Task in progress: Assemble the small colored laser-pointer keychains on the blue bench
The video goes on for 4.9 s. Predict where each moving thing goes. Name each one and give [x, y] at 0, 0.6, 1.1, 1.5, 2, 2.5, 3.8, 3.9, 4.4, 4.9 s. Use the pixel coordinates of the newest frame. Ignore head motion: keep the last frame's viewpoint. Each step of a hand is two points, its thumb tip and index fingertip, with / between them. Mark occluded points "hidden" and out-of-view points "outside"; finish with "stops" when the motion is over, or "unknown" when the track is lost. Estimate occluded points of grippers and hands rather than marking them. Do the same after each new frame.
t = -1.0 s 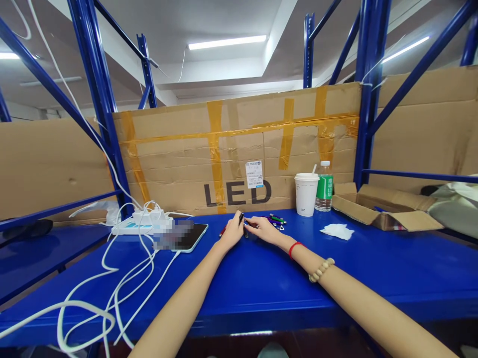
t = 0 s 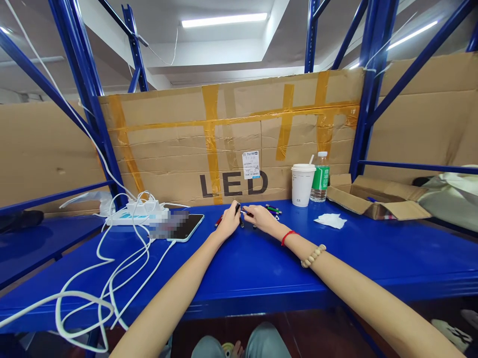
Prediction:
black laser pointer barrel: [238, 208] [235, 207] [227, 204] [229, 204] [228, 204] [229, 204] [231, 204] [228, 203] [227, 209] [230, 211]
left hand: [240, 208]/[240, 212] [240, 205]/[238, 209] [234, 202]/[232, 205] [242, 207]/[235, 206] [236, 204]/[232, 205] [237, 203]/[233, 205] [240, 204]/[235, 204] [242, 205]/[234, 204] [240, 219]/[230, 212] [243, 223]/[232, 214]
right hand: [244, 215]/[247, 218] [242, 211]/[237, 207] [241, 209]/[237, 214] [243, 207]/[238, 205] [242, 207]/[236, 204] [243, 206]/[237, 203] [243, 206]/[238, 206] [244, 205]/[239, 204] [254, 209]/[248, 211] [258, 223]/[259, 222]

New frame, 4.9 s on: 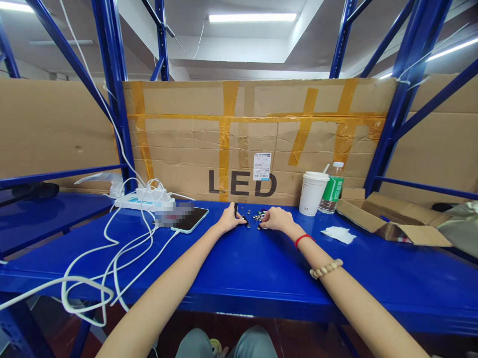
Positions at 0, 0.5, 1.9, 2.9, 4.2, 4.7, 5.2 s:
left hand: [247, 223]/[237, 212] [239, 201]/[237, 207] [247, 210]/[248, 209] [244, 211]/[246, 210] [248, 212]/[248, 211] [245, 211]/[247, 210] [240, 207]/[241, 205]
right hand: [263, 225]/[263, 224] [258, 228]/[257, 228] [251, 206]/[249, 206] [250, 211]/[248, 208] [252, 216]/[248, 212] [249, 207]/[245, 200] [252, 205]/[248, 199]

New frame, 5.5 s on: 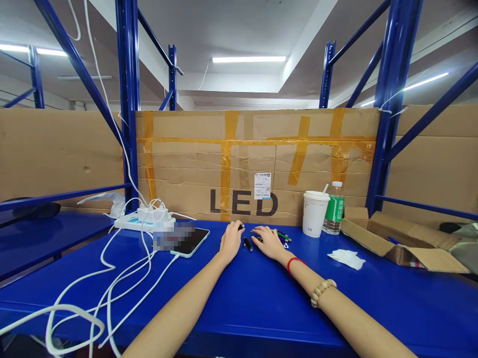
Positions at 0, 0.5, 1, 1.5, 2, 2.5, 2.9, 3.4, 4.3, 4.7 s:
black laser pointer barrel: [240, 227] [241, 227] [242, 228] [243, 230] [245, 229] [238, 223] [239, 225] [245, 230] [251, 232] [251, 233]
slim red metal-tipped tool: hidden hidden hidden hidden hidden hidden hidden [253, 238] [262, 231] [264, 233]
left hand: [242, 228]/[244, 229] [244, 227]/[245, 229] [245, 228]/[246, 231] [247, 231]/[249, 232] [247, 230]/[252, 229] [240, 226]/[241, 223] [240, 226]/[244, 223] [245, 233]/[249, 230] [253, 235]/[255, 231] [252, 234]/[257, 232]
right hand: [253, 236]/[251, 232] [249, 237]/[250, 229] [253, 237]/[254, 238] [254, 231]/[254, 233] [249, 224]/[249, 227] [243, 238]/[243, 234] [243, 246]/[242, 244] [248, 238]/[246, 237] [255, 231]/[254, 229] [255, 234]/[254, 230]

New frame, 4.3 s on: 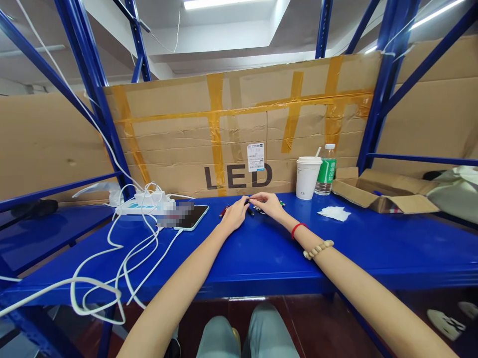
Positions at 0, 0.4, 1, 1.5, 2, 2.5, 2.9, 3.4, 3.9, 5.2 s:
left hand: [249, 204]/[251, 201] [248, 203]/[252, 201] [252, 208]/[255, 210] [251, 206]/[254, 205] [251, 206]/[254, 204] [251, 206]/[255, 204] [250, 204]/[253, 203] [252, 207]/[253, 208] stops
right hand: [250, 201]/[249, 199] [250, 203]/[249, 200] [253, 208]/[253, 207] [252, 207]/[253, 206] [253, 206]/[252, 206] [253, 204]/[254, 209] [253, 203]/[252, 200] [255, 208]/[254, 206] [253, 203]/[253, 207] [250, 203]/[254, 210]

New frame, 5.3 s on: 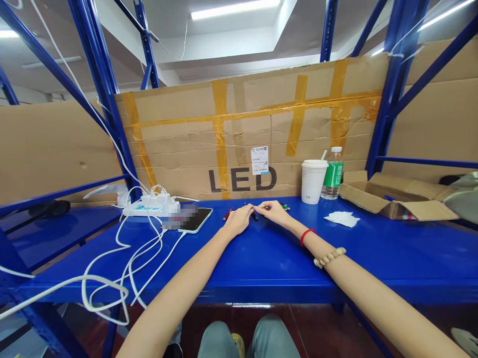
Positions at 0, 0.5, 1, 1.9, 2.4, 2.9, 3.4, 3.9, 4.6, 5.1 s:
right hand: [254, 207]/[257, 213] [254, 210]/[254, 211] [254, 210]/[254, 211] [255, 210]/[255, 211] [255, 207]/[254, 204] [256, 206]/[255, 205] [255, 206]/[253, 204] stops

